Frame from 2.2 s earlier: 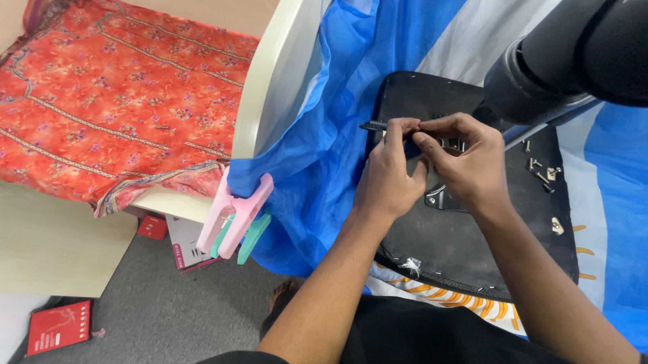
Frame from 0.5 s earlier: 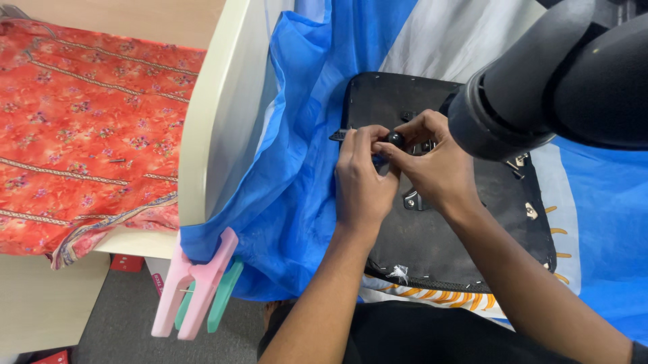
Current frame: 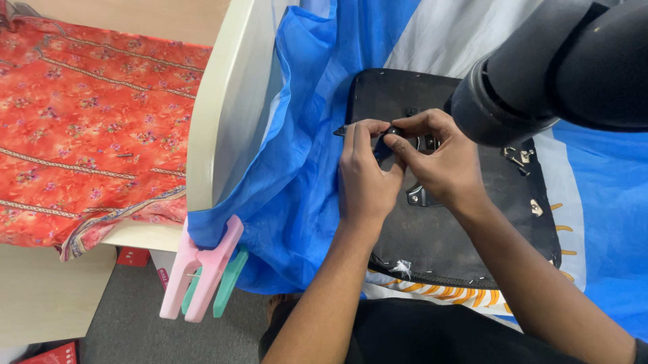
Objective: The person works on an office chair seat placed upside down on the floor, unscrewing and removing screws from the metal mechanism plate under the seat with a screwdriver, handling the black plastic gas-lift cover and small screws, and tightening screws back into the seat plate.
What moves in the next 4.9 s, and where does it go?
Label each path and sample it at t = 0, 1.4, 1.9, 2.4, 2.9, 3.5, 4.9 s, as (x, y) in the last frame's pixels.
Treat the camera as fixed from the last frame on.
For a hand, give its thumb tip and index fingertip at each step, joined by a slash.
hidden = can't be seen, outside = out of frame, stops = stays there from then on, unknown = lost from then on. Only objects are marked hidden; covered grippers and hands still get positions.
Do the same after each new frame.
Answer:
black-handled screwdriver: (384, 148) (394, 162) (394, 164) (393, 166) (389, 164) (395, 170) (394, 163)
left hand: (399, 149)/(383, 128) (406, 175)/(398, 143) (404, 178)/(397, 146) (401, 182)/(396, 147) (393, 175)/(386, 132) (400, 182)/(396, 152) (400, 177)/(399, 139)
right hand: (388, 140)/(398, 127) (405, 169)/(406, 145) (398, 170)/(409, 149) (395, 174)/(407, 148) (403, 172)/(405, 148) (422, 166)/(412, 145) (398, 170)/(407, 141)

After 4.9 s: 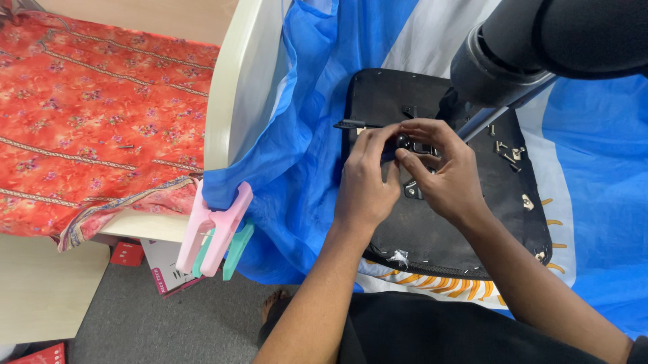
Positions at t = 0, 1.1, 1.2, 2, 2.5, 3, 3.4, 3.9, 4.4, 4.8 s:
left hand: (397, 163)/(397, 126) (399, 165)/(392, 132) (397, 165)/(398, 133) (398, 154)/(391, 126) (393, 156)/(387, 128) (390, 164)/(387, 132) (400, 164)/(386, 135) (399, 167)/(384, 143) (400, 168)/(387, 142) (402, 161)/(384, 137)
right hand: (396, 156)/(404, 128) (394, 153)/(405, 137) (393, 157)/(409, 144) (400, 149)/(398, 128) (396, 152)/(404, 126) (395, 157)/(402, 137) (397, 155)/(400, 131) (390, 158)/(408, 142) (389, 158)/(398, 141) (392, 156)/(399, 135)

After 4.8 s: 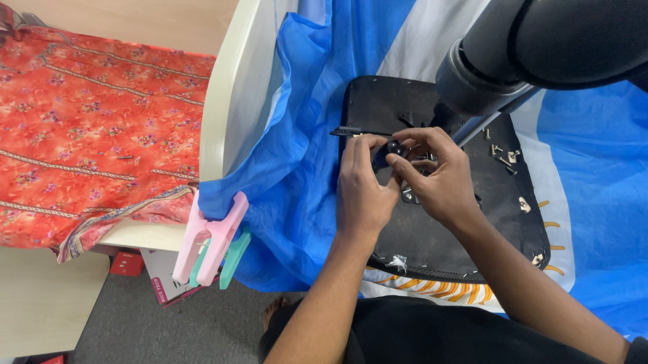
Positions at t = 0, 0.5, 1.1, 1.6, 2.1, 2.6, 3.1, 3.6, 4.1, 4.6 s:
right hand: (390, 161)/(396, 140) (393, 159)/(397, 143) (389, 161)/(399, 145) (389, 165)/(400, 149) (387, 165)/(397, 148) (394, 160)/(404, 146) (392, 163)/(396, 141) (391, 160)/(399, 142) (390, 163)/(398, 145) (383, 175)/(396, 155)

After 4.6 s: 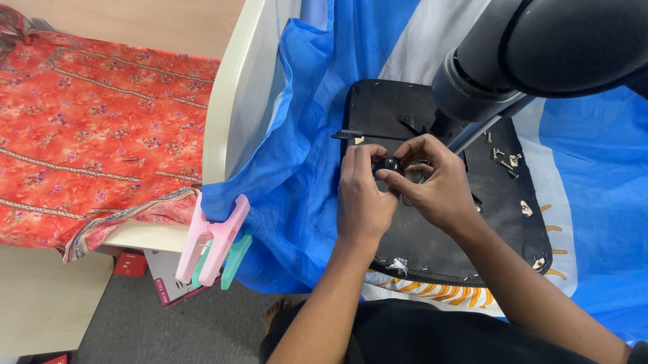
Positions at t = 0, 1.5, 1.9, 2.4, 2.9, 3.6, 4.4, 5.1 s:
left hand: (396, 175)/(380, 151) (404, 174)/(387, 143) (402, 171)/(389, 128) (403, 176)/(396, 143) (397, 180)/(389, 146) (390, 175)/(388, 143) (393, 185)/(392, 138) (404, 205)/(425, 184)
right hand: (383, 177)/(397, 157) (390, 164)/(398, 146) (392, 165)/(399, 144) (396, 167)/(406, 150) (386, 173)/(399, 153) (389, 169)/(404, 147) (391, 183)/(395, 154) (478, 185)/(478, 180)

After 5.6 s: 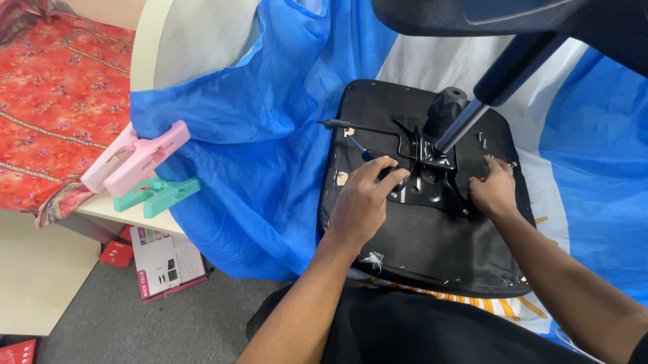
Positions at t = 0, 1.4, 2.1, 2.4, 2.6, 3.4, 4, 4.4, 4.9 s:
black-handled screwdriver: (373, 159) (362, 215) (394, 252) (440, 260) (450, 262) (453, 262) (454, 261) (457, 261) (469, 263)
small metal screw: hidden (458, 193) (464, 225) (487, 232) (503, 241) (495, 250) (489, 249) (491, 250) (496, 243)
left hand: (384, 189)/(405, 171) (403, 228)/(416, 198) (444, 244)/(437, 231) (486, 251)/(479, 237) (495, 249)/(487, 238) (495, 246)/(487, 228) (492, 246)/(484, 231) (496, 244)/(490, 234) (514, 249)/(508, 240)
right hand: (474, 180)/(486, 159) (462, 184)/(465, 191) (470, 225)/(468, 221) (496, 233)/(491, 226) (511, 240)/(509, 227) (505, 251)/(502, 243) (499, 250)/(497, 240) stops

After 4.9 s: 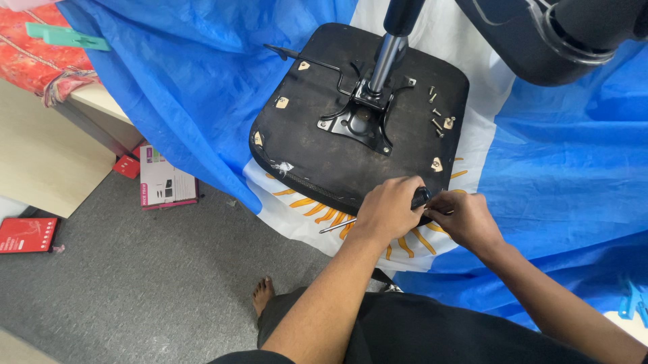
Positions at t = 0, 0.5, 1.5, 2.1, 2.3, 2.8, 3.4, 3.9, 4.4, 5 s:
black-handled screwdriver: (379, 211) (379, 211) (374, 211) (382, 210) (383, 211) (386, 211) (445, 164) (474, 155) (494, 160) (491, 164)
left hand: (421, 205)/(420, 197) (419, 204)/(419, 195) (416, 203)/(414, 195) (425, 204)/(423, 194) (426, 204)/(426, 195) (431, 202)/(426, 194) (455, 165)/(439, 139) (498, 160)/(488, 127) (481, 159)/(504, 131) (477, 168)/(499, 140)
right hand: (428, 213)/(428, 206) (425, 211)/(430, 205) (427, 207)/(439, 213) (432, 202)/(440, 211) (433, 203)/(441, 212) (442, 191)/(448, 219) (434, 209)/(438, 178) (467, 178)/(496, 122) (480, 174)/(508, 128) (475, 178)/(506, 136)

